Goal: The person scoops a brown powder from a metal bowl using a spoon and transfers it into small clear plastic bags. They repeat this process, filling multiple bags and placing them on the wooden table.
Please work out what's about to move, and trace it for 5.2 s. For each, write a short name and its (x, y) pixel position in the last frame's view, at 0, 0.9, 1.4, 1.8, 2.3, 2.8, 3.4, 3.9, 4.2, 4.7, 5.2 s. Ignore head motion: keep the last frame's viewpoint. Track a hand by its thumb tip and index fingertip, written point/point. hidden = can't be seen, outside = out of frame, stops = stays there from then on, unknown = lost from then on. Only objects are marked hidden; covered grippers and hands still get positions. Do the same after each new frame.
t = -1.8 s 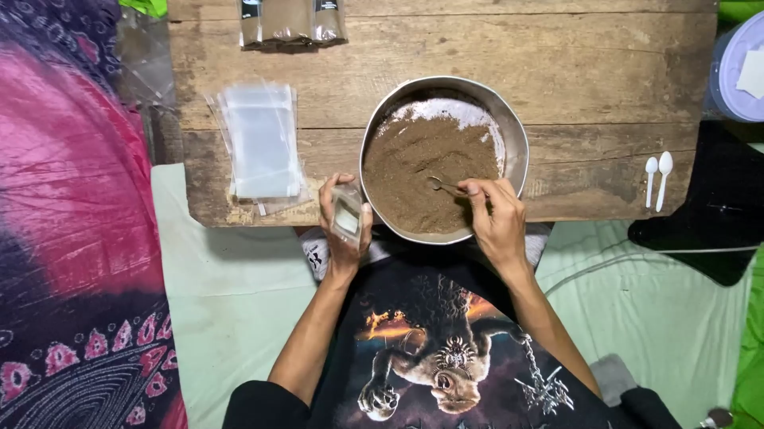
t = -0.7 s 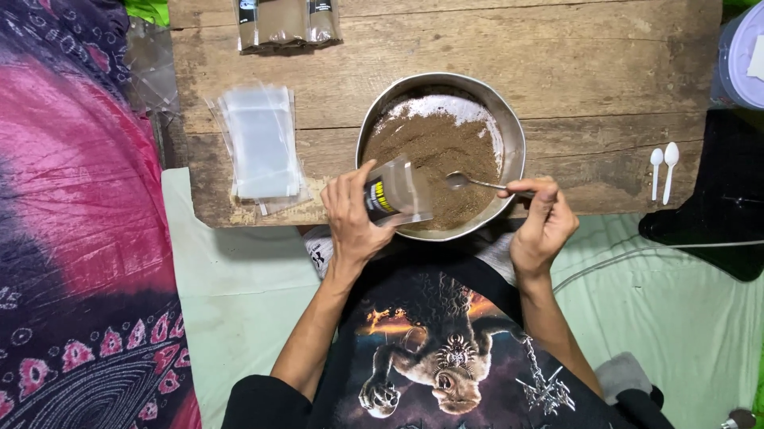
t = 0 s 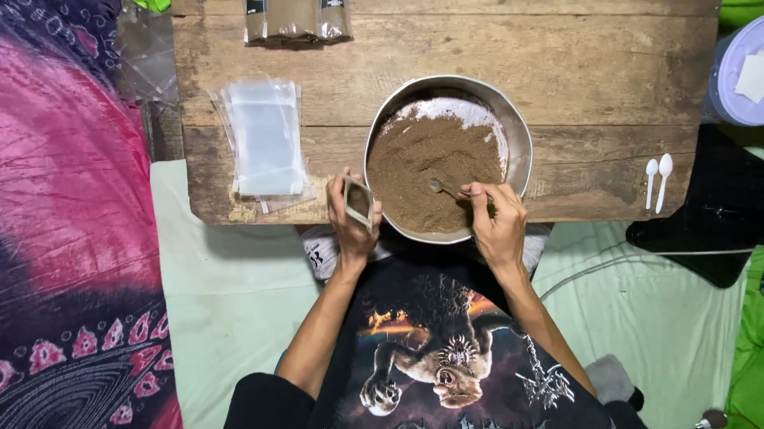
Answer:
clear plastic pouch with black and yellow label: (357, 205) (379, 202) (390, 246) (460, 244) (491, 206) (478, 256) (480, 257) (477, 254) (511, 256) (609, 236) (607, 210)
metal spoon: (455, 191) (508, 188) (481, 203) hidden hidden hidden hidden hidden hidden hidden hidden
left hand: (378, 206)/(349, 175) (401, 205)/(365, 165) (405, 229)/(389, 188) (473, 259)/(482, 215) (447, 223)/(447, 214) (443, 234)/(449, 216) (441, 239)/(447, 222) (445, 234)/(450, 214) (477, 238)/(482, 217) (553, 204)/(580, 198) (560, 196)/(570, 197)
right hand: (476, 186)/(464, 193) (537, 186)/(519, 196) (476, 203)/(484, 202) (463, 256)/(464, 198) (478, 232)/(487, 210) (472, 248)/(468, 208) (473, 245)/(467, 218) (470, 245)/(469, 217) (507, 242)/(506, 218) (619, 222)/(613, 202) (614, 208)/(617, 191)

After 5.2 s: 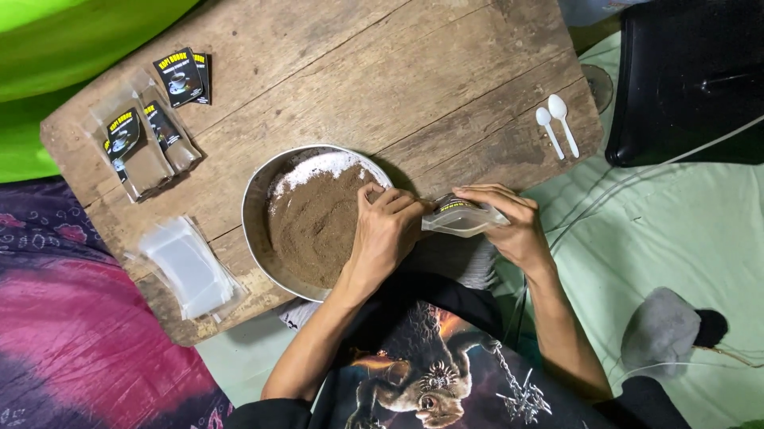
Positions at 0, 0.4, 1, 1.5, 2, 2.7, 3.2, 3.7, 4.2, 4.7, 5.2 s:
clear plastic pouch with black and yellow label: (461, 217) (452, 214) (452, 216) (454, 211) (448, 207) (324, 236) (256, 258) (263, 269) (281, 257) (289, 238) (271, 251)
left hand: (417, 219)/(421, 219) (414, 226)/(422, 213) (410, 221)/(422, 217) (411, 217)/(424, 214) (405, 214)/(420, 208) (293, 256)/(295, 251) (251, 289)/(252, 289) (255, 299)/(256, 296) (267, 293)/(268, 291) (294, 288)/(289, 280) (297, 297)/(287, 285)
right hand: (463, 214)/(457, 197) (455, 222)/(451, 194) (455, 224)/(451, 204) (453, 216)/(447, 195) (451, 213)/(444, 187) (343, 237)/(343, 225) (339, 220)/(340, 246) (313, 270)/(311, 260) (318, 268)/(319, 269) (331, 250)/(330, 256) (312, 280)/(307, 272)

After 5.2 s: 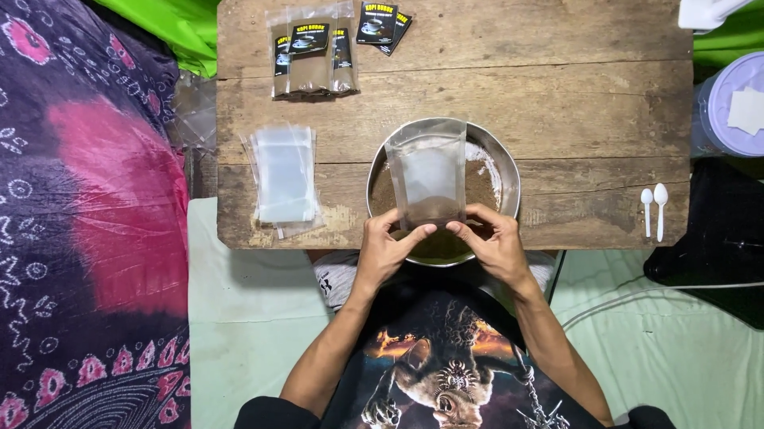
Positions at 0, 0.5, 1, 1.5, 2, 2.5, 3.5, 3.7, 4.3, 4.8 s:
clear plastic pouch with black and yellow label: (430, 179) (423, 186) (429, 204) (423, 214) (422, 217) (437, 229) (418, 250) (380, 256) (340, 241) (338, 237)
left hand: (435, 227)/(427, 214) (432, 237)/(423, 220) (429, 239)/(421, 227) (411, 240)/(404, 231) (415, 239)/(407, 228) (418, 239)/(416, 212) (398, 245)/(399, 230) (361, 250)/(361, 235) (319, 241)/(317, 229) (316, 242)/(317, 231)
right hand: (447, 221)/(446, 212) (440, 229)/(442, 216) (441, 235)/(439, 218) (435, 236)/(431, 219) (437, 236)/(433, 219) (436, 238)/(432, 223) (420, 255)/(417, 229) (378, 253)/(377, 232) (344, 239)/(345, 224) (349, 237)/(342, 224)

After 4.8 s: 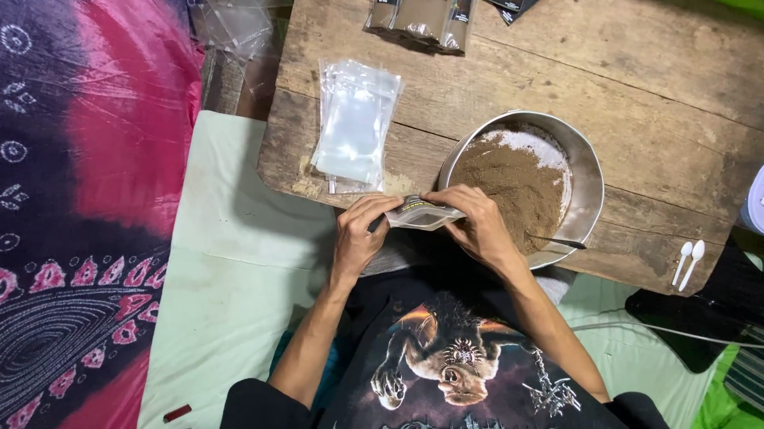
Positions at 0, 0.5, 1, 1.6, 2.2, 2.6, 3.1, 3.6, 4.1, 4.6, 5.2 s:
clear plastic pouch with black and yellow label: (421, 214) (425, 215) (422, 214) (449, 239) (501, 256) (521, 258) (483, 226) (473, 224) (476, 220) (490, 226) (460, 216)
metal spoon: (555, 241) (555, 241) (555, 241) (555, 241) (559, 243) (562, 245) (566, 247) (565, 229) (582, 229) (554, 243) (565, 233)
left hand: (392, 213)/(403, 202) (396, 213)/(406, 206) (393, 216)/(404, 205) (431, 251)/(427, 223) (498, 263)/(506, 213) (537, 302)/(540, 221) (507, 249)/(483, 184) (496, 242)/(484, 191) (501, 240)/(490, 189) (519, 259)/(517, 197) (490, 226)/(464, 189)
right hand: (433, 217)/(427, 201) (441, 217)/(435, 202) (443, 217)/(435, 203) (474, 225)/(460, 215) (536, 265)/(531, 248) (540, 257)/(541, 259) (567, 247)/(563, 238) (577, 232)/(568, 231) (605, 228)/(586, 231) (580, 242)/(561, 245) (587, 233)/(572, 235)

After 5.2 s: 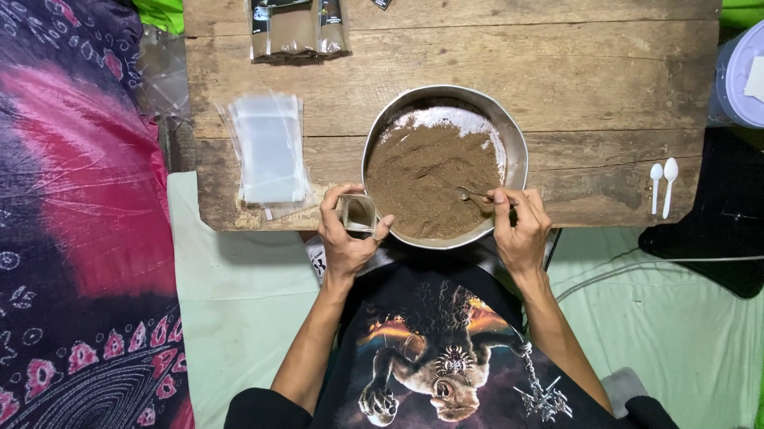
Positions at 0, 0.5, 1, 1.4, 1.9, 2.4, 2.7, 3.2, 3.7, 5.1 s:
clear plastic pouch with black and yellow label: (357, 213) (401, 213) (367, 216) (348, 208) (392, 207) (366, 209) (334, 218) (377, 208) (379, 205) (371, 206)
metal spoon: (485, 198) (509, 199) (473, 193) (454, 195) (498, 189) (467, 187) (442, 192) (486, 187) (466, 192) (452, 195)
left hand: (394, 214)/(351, 188) (445, 234)/(420, 173) (396, 214)/(360, 178) (378, 206)/(336, 179) (420, 229)/(394, 170) (400, 210)/(357, 172) (365, 211)/(318, 194) (402, 217)/(374, 174) (400, 215)/(371, 171) (403, 218)/(365, 171)
right hand: (501, 192)/(491, 198) (541, 191)/(516, 201) (489, 188)/(480, 195) (472, 192)/(465, 197) (528, 184)/(508, 193) (491, 183)/(477, 188) (454, 191)/(449, 193) (511, 181)/(493, 188) (497, 190)/(476, 194) (484, 188)/(467, 193)

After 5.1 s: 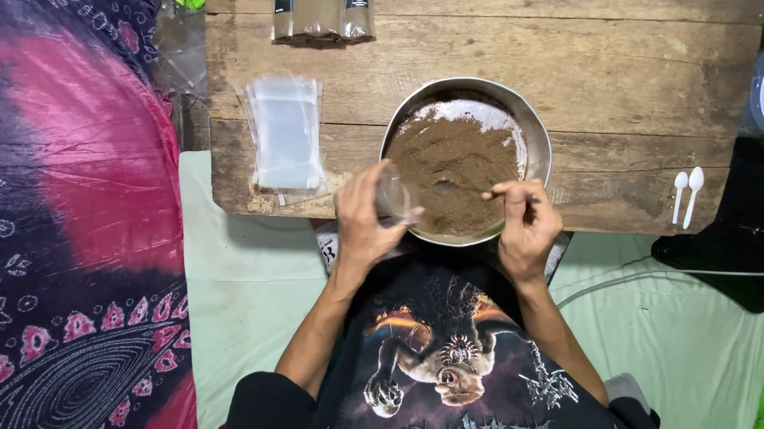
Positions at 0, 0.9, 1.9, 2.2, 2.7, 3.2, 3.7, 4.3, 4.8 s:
clear plastic pouch with black and yellow label: (392, 198) (343, 193) (388, 202) (341, 196) (345, 189) (403, 203) (365, 206) (436, 202) (404, 198)
metal spoon: (479, 192) (422, 174) (481, 188) (422, 173) (413, 167) (470, 199) (496, 190) (546, 196) (524, 190)
left hand: (424, 212)/(388, 162) (371, 187)/(331, 160) (417, 211)/(380, 163) (373, 191)/(329, 166) (379, 191)/(334, 156) (435, 229)/(410, 166) (398, 203)/(358, 176) (451, 226)/(443, 163) (417, 205)/(398, 162)
right hand: (511, 187)/(493, 191) (433, 172)/(431, 172) (515, 181)/(493, 191) (440, 172)/(433, 170) (429, 163)/(420, 162) (492, 191)/(481, 198) (516, 191)/(508, 195) (582, 194)/(556, 200) (545, 191)/(531, 195)

